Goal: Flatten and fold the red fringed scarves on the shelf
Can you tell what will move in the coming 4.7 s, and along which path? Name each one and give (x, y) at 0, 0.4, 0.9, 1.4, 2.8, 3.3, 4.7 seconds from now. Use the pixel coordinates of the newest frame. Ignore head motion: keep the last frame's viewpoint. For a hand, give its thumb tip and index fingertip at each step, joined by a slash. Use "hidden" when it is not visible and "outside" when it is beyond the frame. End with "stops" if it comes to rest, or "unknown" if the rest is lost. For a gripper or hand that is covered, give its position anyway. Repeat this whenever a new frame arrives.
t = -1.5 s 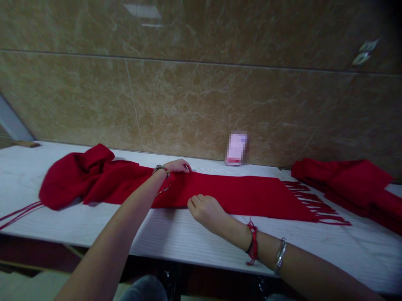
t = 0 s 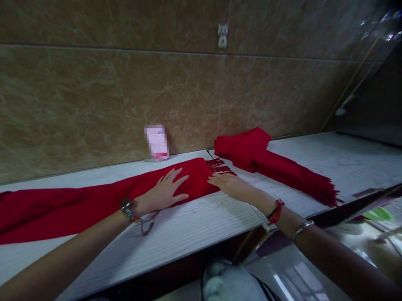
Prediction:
long red fringed scarf: (104, 203) (88, 208) (87, 208) (85, 201) (81, 210) (80, 208) (97, 207)
left hand: (186, 194)/(188, 176) (154, 197)/(171, 185) (146, 207)/(168, 194) (148, 181)/(163, 173) (128, 194)/(145, 176) (104, 223)/(141, 204) (181, 192)/(185, 180)
right hand: (219, 185)/(207, 183) (211, 184)/(201, 179) (221, 187)/(204, 183) (214, 172)/(202, 167) (206, 176)/(204, 176) (209, 191)/(198, 186) (211, 191)/(196, 187)

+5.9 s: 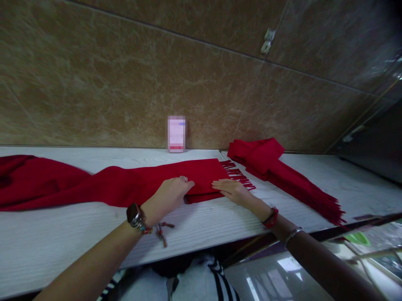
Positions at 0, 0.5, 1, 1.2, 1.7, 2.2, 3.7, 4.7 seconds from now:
long red fringed scarf: (122, 186) (122, 185) (119, 188) (117, 188) (121, 187) (124, 185) (142, 181) (126, 187)
left hand: (182, 190)/(193, 187) (195, 195)/(197, 189) (196, 184)/(184, 168) (198, 184)/(182, 168) (190, 180)/(183, 168) (190, 200)/(193, 190) (190, 195)/(192, 198) (193, 212)/(198, 196)
right hand: (218, 190)/(209, 189) (219, 198)/(211, 195) (195, 170)/(193, 162) (202, 170)/(201, 162) (200, 173)/(198, 164) (211, 167)/(211, 160) (211, 191)/(208, 196) (194, 180)/(185, 175)

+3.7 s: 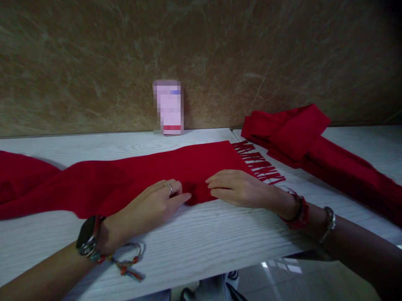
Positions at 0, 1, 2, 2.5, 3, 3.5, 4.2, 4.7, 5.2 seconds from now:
long red fringed scarf: (107, 186) (95, 191) (90, 189) (89, 189) (84, 192) (66, 190) (81, 194) (96, 194) (105, 192)
left hand: (185, 199)/(190, 199) (190, 222)/(199, 197) (190, 227)/(197, 195) (189, 230)/(201, 201) (188, 229)/(199, 197) (155, 183)/(167, 166) (71, 177)/(79, 177) (86, 207)/(93, 190) (95, 191)/(112, 185)
right hand: (216, 194)/(211, 198) (193, 174)/(181, 166) (207, 165)/(202, 149) (224, 167)/(219, 151) (226, 199)/(212, 180) (174, 160)/(173, 142) (145, 200)/(135, 183) (141, 211)/(129, 201) (149, 208)/(130, 199)

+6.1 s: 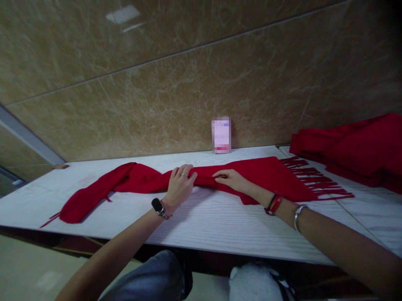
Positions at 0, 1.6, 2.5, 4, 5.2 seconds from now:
long red fringed scarf: (198, 176) (179, 176) (182, 187) (180, 192) (179, 180)
left hand: (191, 178)/(194, 176) (102, 165)/(103, 160) (129, 191)/(137, 189) (139, 194)/(148, 193) (194, 199)/(202, 196)
right hand: (215, 179)/(210, 178) (222, 168)/(223, 170) (216, 177)/(218, 176) (213, 200)/(206, 202) (225, 208)/(217, 201)

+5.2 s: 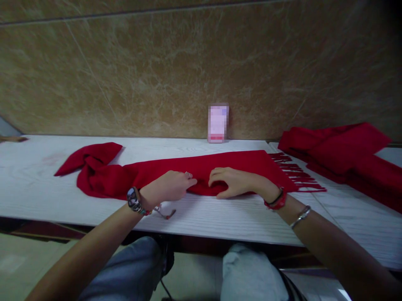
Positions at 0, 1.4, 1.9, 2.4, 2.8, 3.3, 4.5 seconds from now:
long red fringed scarf: (170, 166) (169, 175) (169, 176) (169, 173) (164, 173) (166, 169) (165, 166)
left hand: (185, 187)/(193, 184) (201, 193)/(205, 192) (204, 193)/(208, 193) (200, 211)/(210, 195) (208, 186)/(205, 172) (205, 183)/(196, 166) (216, 172)/(212, 158)
right hand: (216, 197)/(209, 190) (234, 189)/(226, 189) (228, 192)/(226, 192) (229, 200)/(218, 196) (216, 177)/(213, 161) (214, 194)/(213, 167) unknown

